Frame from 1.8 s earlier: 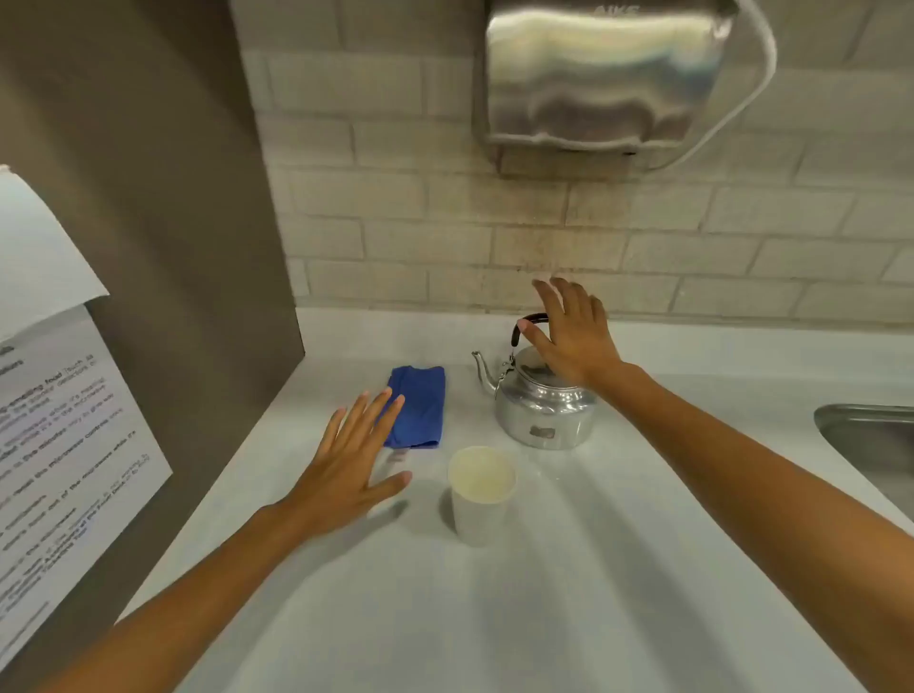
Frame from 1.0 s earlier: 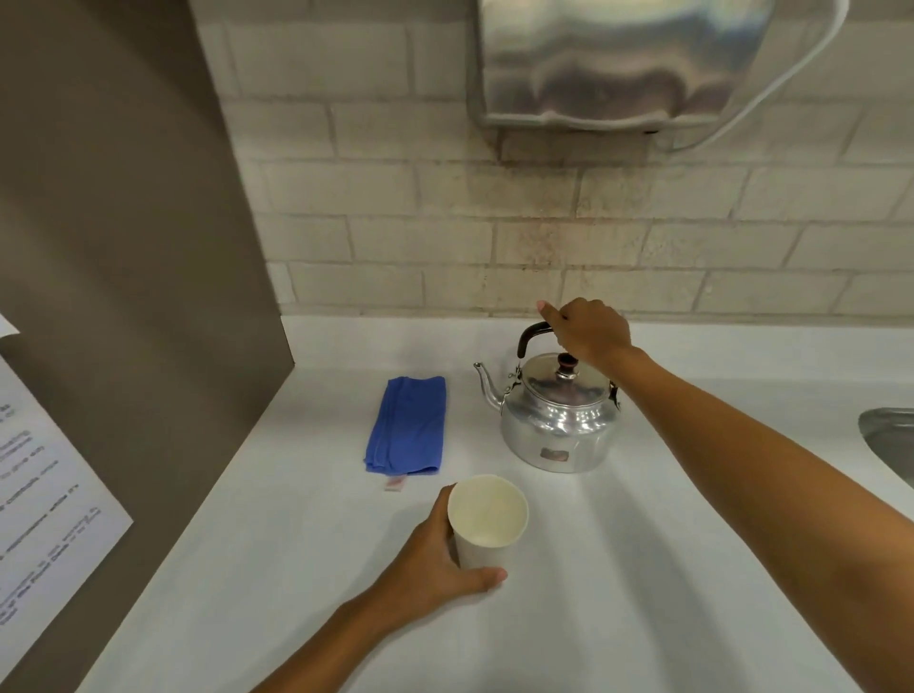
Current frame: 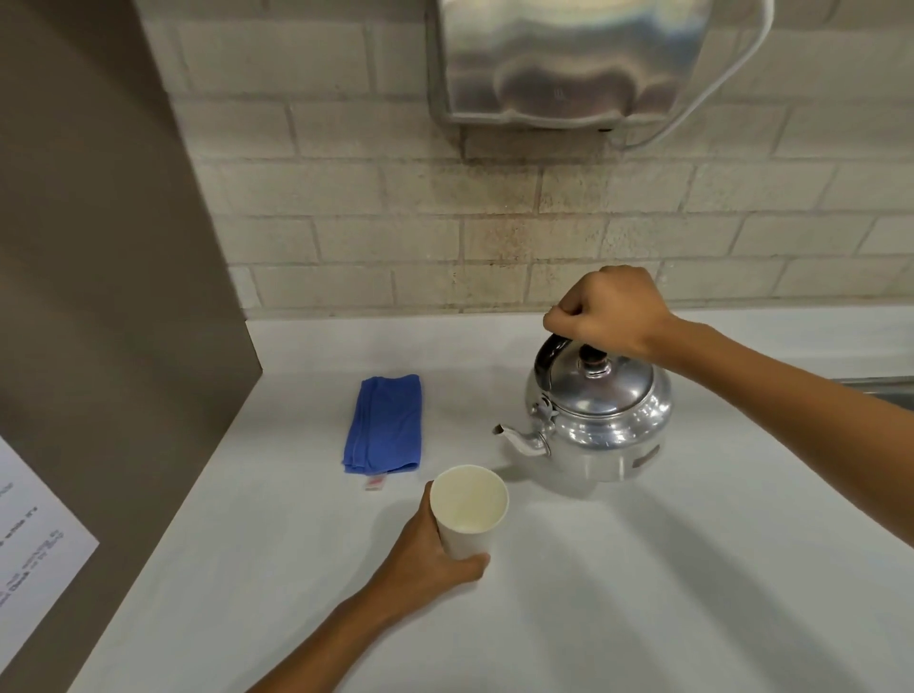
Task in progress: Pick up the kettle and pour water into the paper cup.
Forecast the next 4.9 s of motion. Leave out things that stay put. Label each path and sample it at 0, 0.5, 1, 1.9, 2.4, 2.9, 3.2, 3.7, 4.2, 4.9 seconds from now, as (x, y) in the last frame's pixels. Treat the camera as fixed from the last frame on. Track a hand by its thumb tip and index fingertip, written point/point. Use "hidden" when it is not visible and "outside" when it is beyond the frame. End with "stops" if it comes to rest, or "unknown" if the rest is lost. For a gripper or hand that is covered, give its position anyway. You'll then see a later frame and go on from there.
silver kettle with black handle: (598, 413) (583, 411) (584, 408) (583, 403) (592, 402) (586, 398) (586, 396) (589, 399) (592, 398) (604, 409)
right hand: (557, 314)/(602, 325) (518, 339)/(561, 348) (516, 338)/(555, 350) (509, 333)/(546, 344) (516, 332)/(551, 342) (509, 332)/(546, 343) (510, 334)/(542, 341) (510, 335)/(542, 343) (513, 332)/(548, 344) (561, 304)/(604, 326)

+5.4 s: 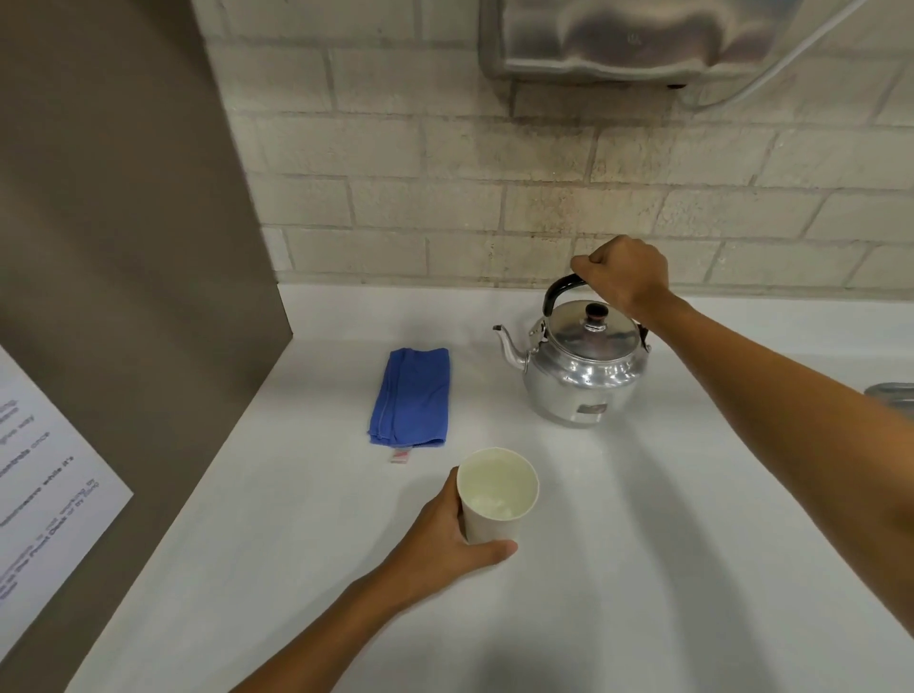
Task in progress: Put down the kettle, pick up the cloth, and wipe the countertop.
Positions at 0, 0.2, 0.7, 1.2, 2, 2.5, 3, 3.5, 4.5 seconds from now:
silver kettle with black handle: (586, 364) (575, 364) (563, 370) stops
folded blue cloth: (411, 397) (411, 397) (411, 397) (411, 397) (441, 432) (446, 456) (395, 524) (373, 660) outside
left hand: (520, 546)/(498, 471) (520, 546)/(500, 472) (521, 549)/(499, 472) (394, 467)/(387, 400) (481, 415)/(478, 385) (485, 457)/(494, 412) (441, 502)/(449, 457) (422, 622)/(424, 553) (505, 656)/(492, 580)
right hand: (581, 262)/(606, 286) (566, 263)/(588, 286) (561, 273)/(579, 298) (574, 436)/(595, 417) (528, 482)/(560, 442) (533, 481)/(561, 445) (536, 486)/(561, 453) (536, 483)/(563, 451) (577, 482)/(587, 449)

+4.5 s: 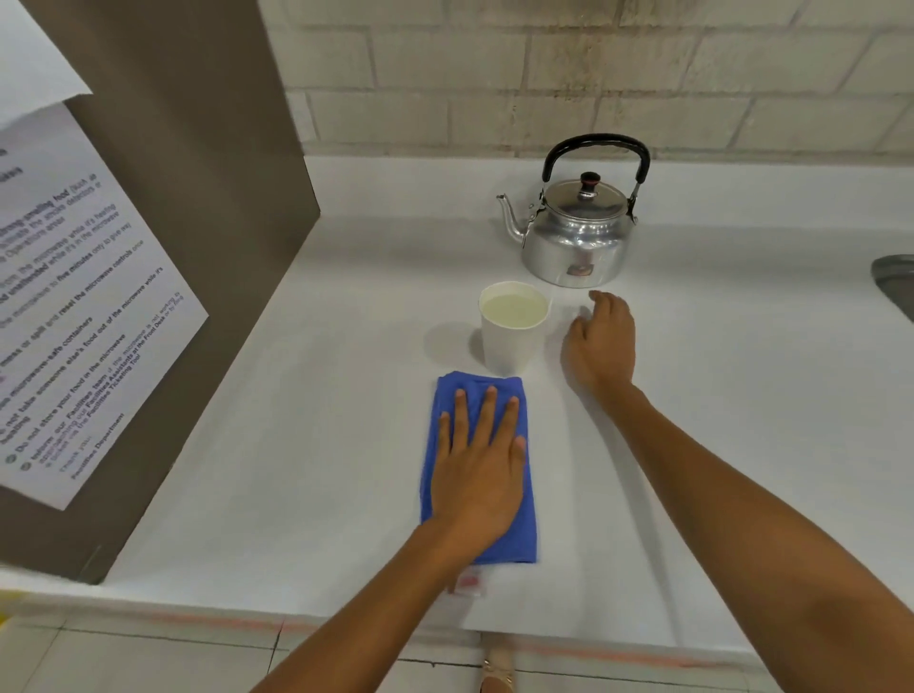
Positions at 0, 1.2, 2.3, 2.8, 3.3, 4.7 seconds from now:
folded blue cloth: (478, 467) (618, 422) (625, 372) (614, 460) (432, 454) (395, 311)
left hand: (516, 434)/(506, 385) (410, 383)/(398, 341) (413, 381)/(399, 339) (411, 381)/(402, 342) (383, 373)/(374, 343) (407, 280)/(387, 261)
right hand: (584, 320)/(595, 295) (598, 416)/(602, 370) (591, 366)/(594, 327) (571, 435)/(586, 410) (392, 438)/(409, 385) (549, 373)/(570, 335)

